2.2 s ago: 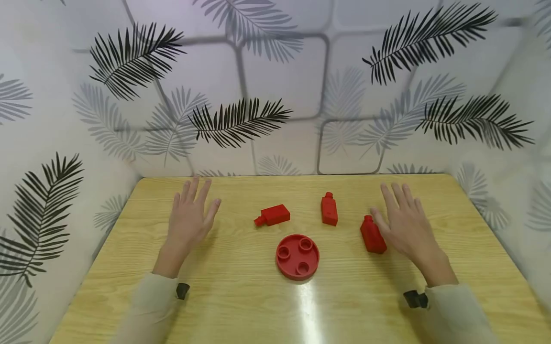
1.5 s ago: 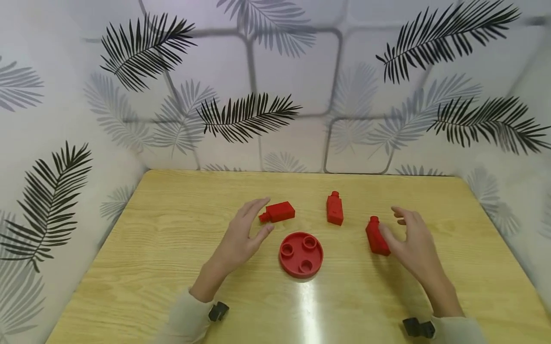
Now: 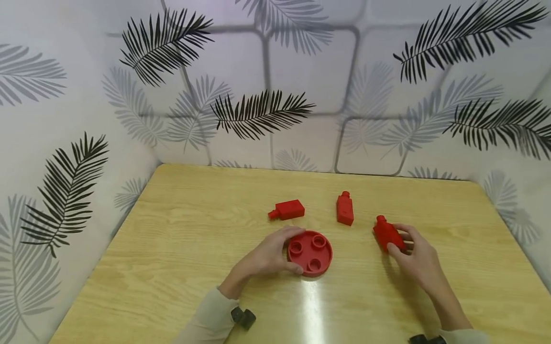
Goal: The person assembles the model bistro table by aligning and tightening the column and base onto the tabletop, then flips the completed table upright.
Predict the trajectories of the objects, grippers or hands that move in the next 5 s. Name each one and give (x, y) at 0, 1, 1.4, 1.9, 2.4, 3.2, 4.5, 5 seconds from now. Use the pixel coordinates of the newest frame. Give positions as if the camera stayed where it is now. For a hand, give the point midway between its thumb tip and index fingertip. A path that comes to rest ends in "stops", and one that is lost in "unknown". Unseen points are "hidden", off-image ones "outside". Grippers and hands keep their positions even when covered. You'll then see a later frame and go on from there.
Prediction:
red block leg with threaded tip: (388, 235) (378, 214) (354, 214) (342, 228) (332, 232) (327, 234) (322, 234) (320, 231)
right hand: (383, 229) (382, 204) (362, 205) (343, 220) (335, 223) (326, 227) (318, 226) (321, 223)

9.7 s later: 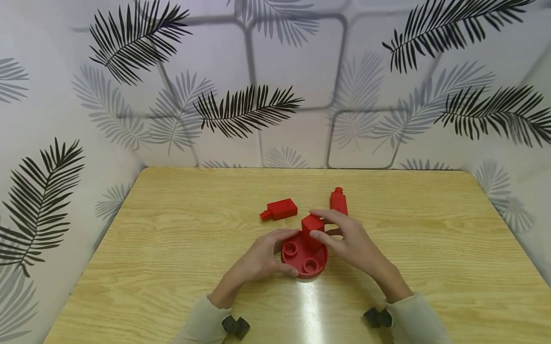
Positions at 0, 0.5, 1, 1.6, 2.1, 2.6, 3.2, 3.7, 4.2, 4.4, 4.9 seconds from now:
red round tabletop with three sockets: (305, 254) (305, 254) (304, 254) (305, 253) (305, 253) (304, 253) (306, 255) (306, 255) (297, 243) (296, 242) (300, 239)
red block leg with threaded tip: (338, 202) (338, 202) (338, 202) (338, 202) (338, 202) (338, 202) (338, 202) (337, 206) (344, 204) (345, 204) (351, 200)
left hand: (299, 245) (299, 244) (299, 244) (299, 244) (300, 244) (299, 243) (315, 225) (321, 220) (321, 225) (327, 228) (327, 232)
right hand: (309, 220) (316, 220) (317, 222) (316, 222) (316, 222) (319, 219) (338, 201) (335, 202) (338, 199) (338, 201) (343, 196)

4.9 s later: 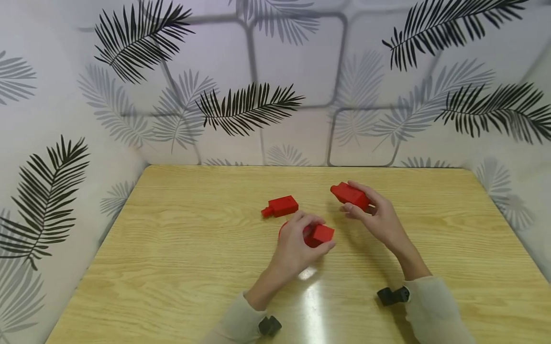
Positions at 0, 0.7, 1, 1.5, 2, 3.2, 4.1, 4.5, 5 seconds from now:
red block leg with threaded tip: (320, 235) (304, 236) (301, 235) (295, 233) (293, 230) (290, 228) stops
red block leg with threaded tip: (350, 196) (343, 198) (336, 204) (333, 213) (330, 218) (321, 227) (315, 227) (313, 227) (312, 223)
left hand: (327, 228) (308, 230) (306, 230) (300, 228) (296, 224) (292, 220) stops
right hand: (343, 194) (343, 195) (340, 199) (334, 205) (329, 211) (325, 220) (315, 221) (315, 218) (314, 217)

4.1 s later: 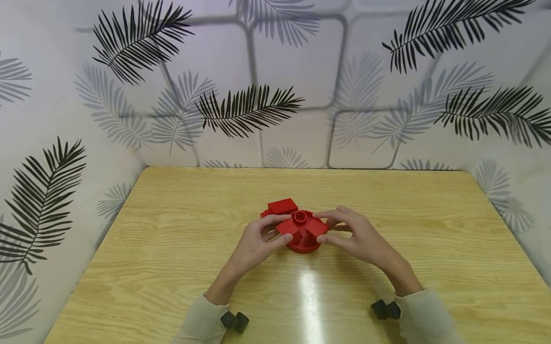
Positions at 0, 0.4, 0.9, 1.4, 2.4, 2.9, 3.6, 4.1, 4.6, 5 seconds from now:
right hand: (315, 224) (315, 221) (314, 219) (313, 213) (322, 218) (326, 220) (322, 222) stops

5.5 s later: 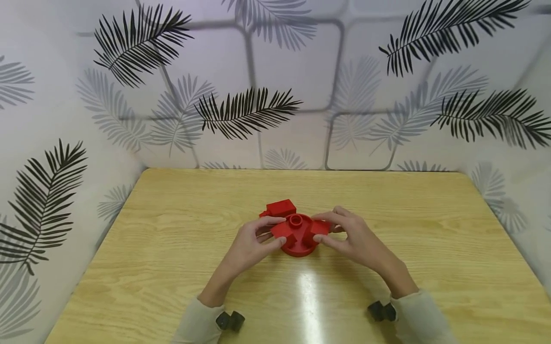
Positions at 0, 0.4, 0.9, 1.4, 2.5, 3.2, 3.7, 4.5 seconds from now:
red block leg with threaded tip: (283, 233) (284, 238) (281, 231) (280, 231) (276, 218) (283, 207) (283, 207) (295, 205)
red block leg with threaded tip: (318, 231) (317, 233) (318, 232) (318, 233) (306, 238) (295, 236) (290, 235) (284, 229)
red block leg with threaded tip: (280, 208) (280, 208) (280, 208) (278, 209) (294, 203) (311, 205) (319, 203) (333, 206)
left hand: (286, 226) (304, 224) (321, 224) (319, 225) (308, 231) (296, 231) (299, 230) (288, 221)
right hand: (312, 224) (315, 204) (299, 197) (287, 202) (302, 199) (318, 203) (326, 202) (341, 201)

